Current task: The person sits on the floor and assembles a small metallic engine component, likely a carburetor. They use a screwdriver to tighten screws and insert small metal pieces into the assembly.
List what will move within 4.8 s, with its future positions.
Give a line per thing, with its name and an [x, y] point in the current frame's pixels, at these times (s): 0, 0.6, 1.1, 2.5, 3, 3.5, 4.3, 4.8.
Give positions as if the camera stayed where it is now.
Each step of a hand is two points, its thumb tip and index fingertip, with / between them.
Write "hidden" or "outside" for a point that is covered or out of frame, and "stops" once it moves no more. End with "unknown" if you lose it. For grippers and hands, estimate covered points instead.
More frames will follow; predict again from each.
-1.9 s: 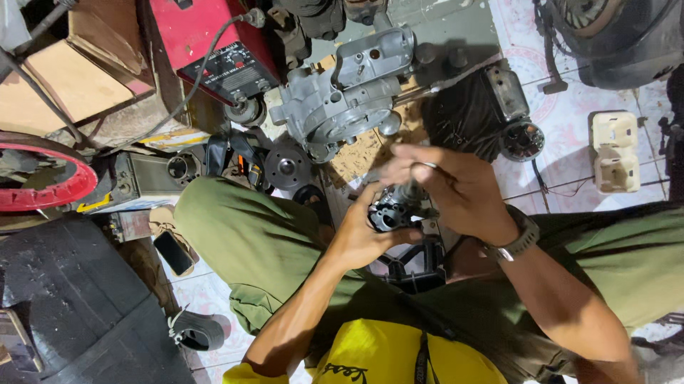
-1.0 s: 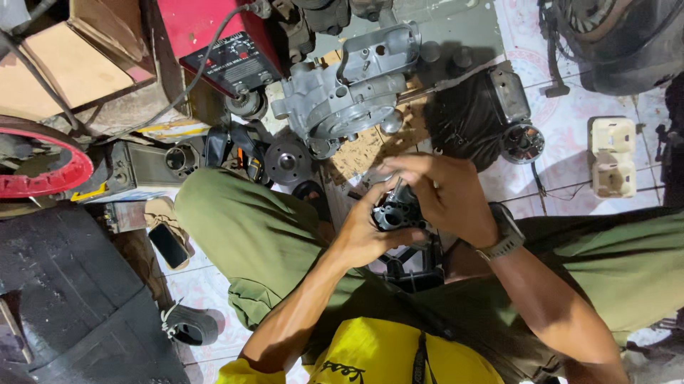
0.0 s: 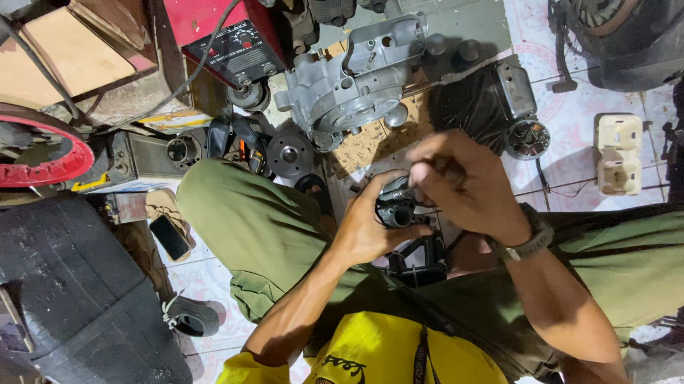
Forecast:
grey metal carburetor: [398, 204] [386, 185] [386, 189] [380, 188] stops
L-shaped metal hex key: hidden hidden [407, 202] [411, 191] [411, 187] [410, 184] [413, 192] [396, 194]
left hand: [427, 232]/[405, 172] [399, 197]/[389, 157] [369, 170]/[386, 154] [367, 166]/[391, 170] [370, 173]/[391, 174] [367, 166]/[390, 165] [364, 169]/[385, 170] [364, 170]/[374, 158]
right hand: [423, 172]/[413, 160] [400, 178]/[432, 197] [410, 215]/[389, 195] [421, 196]/[401, 179] [407, 195]/[425, 199] [418, 184]/[409, 170] [417, 192]/[404, 174] [413, 185]/[424, 193]

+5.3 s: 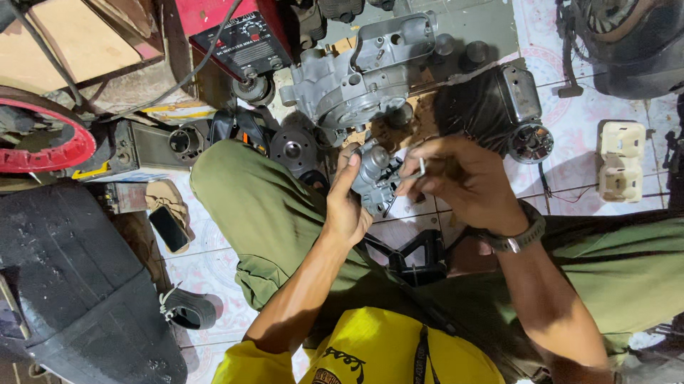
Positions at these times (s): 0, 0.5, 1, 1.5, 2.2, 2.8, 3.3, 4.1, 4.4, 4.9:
grey metal carburetor: [374, 178] [375, 174] [384, 184] [379, 180] [382, 176] [388, 180] [380, 175] [388, 181] [393, 183] [387, 178]
left hand: [355, 159]/[363, 150] [354, 159]/[358, 151] [369, 164]/[383, 152] [357, 160]/[366, 152] [363, 162]/[368, 153] [374, 160]/[382, 151] [368, 155]/[378, 148] [376, 156]/[396, 157] [381, 160]/[396, 152] [377, 160]/[390, 149]
right hand: [423, 182]/[417, 153] [419, 158]/[422, 164] [424, 200]/[410, 181] [425, 168]/[420, 155] [418, 157]/[438, 183] [423, 183]/[430, 182] [433, 176]/[420, 155] [440, 199]/[426, 169] [437, 188]/[431, 176] [434, 181]/[421, 160]

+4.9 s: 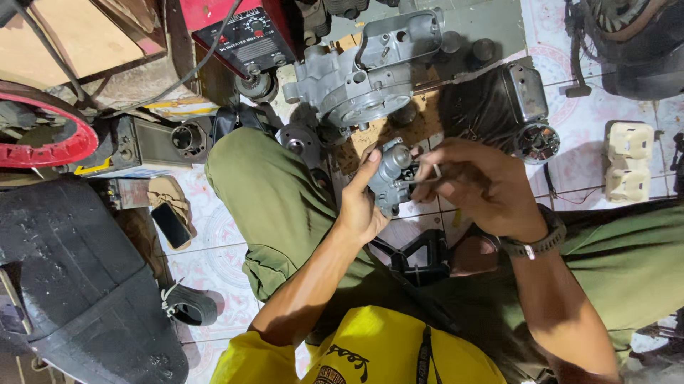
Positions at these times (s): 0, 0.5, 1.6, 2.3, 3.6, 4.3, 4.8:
grey metal carburetor: [392, 178] [398, 181] [400, 187] [401, 190] [383, 175] [397, 187] [387, 179]
L-shaped metal hex key: [425, 178] [421, 182] [421, 193] [423, 197] [414, 176] [418, 192] [426, 181]
left hand: [382, 160]/[395, 149] [382, 161]/[398, 157] [394, 171]/[405, 162] [391, 161]/[417, 170] [368, 157]/[369, 146] [382, 162]/[402, 162] [366, 157]/[377, 149]
right hand: [441, 183]/[428, 162] [440, 178]/[445, 173] [441, 178]/[451, 192] [453, 193]/[428, 173] [436, 160]/[437, 174] [437, 199]/[429, 182] [431, 184]/[423, 176]

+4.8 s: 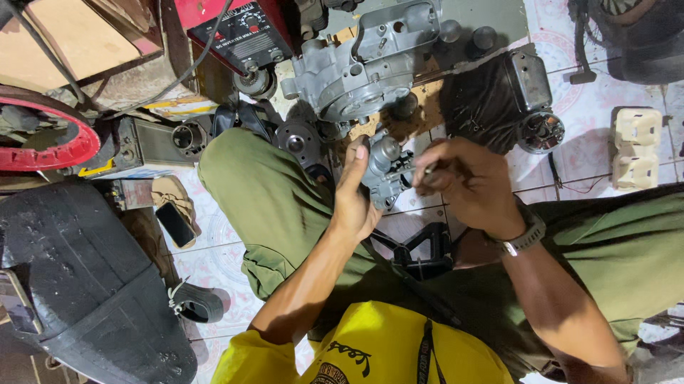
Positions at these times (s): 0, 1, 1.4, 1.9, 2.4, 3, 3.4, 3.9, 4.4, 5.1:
grey metal carburetor: [385, 172] [385, 170] [388, 170] [381, 165] [371, 165] [368, 165] [363, 165] [373, 157] [396, 167] [392, 174]
L-shaped metal hex key: [423, 172] [404, 176] [409, 177] [405, 171] [397, 175] [396, 177] [401, 190] hidden hidden hidden
left hand: [362, 149]/[375, 141] [368, 150]/[372, 142] [367, 149]/[370, 144] [366, 146]/[363, 141] [375, 157]/[357, 143] [376, 162]/[350, 147] [369, 161]/[345, 145] [352, 140]/[356, 133] [397, 154]/[386, 144] [373, 149]/[405, 141]
right hand: [428, 174]/[419, 167] [415, 174]/[404, 169] [422, 169]/[405, 172] [411, 170]/[399, 162] [411, 170]/[401, 176] [407, 171]/[403, 187] [405, 174]/[401, 190] [501, 106]/[492, 121] [481, 141]/[485, 151] [461, 112]/[446, 110]

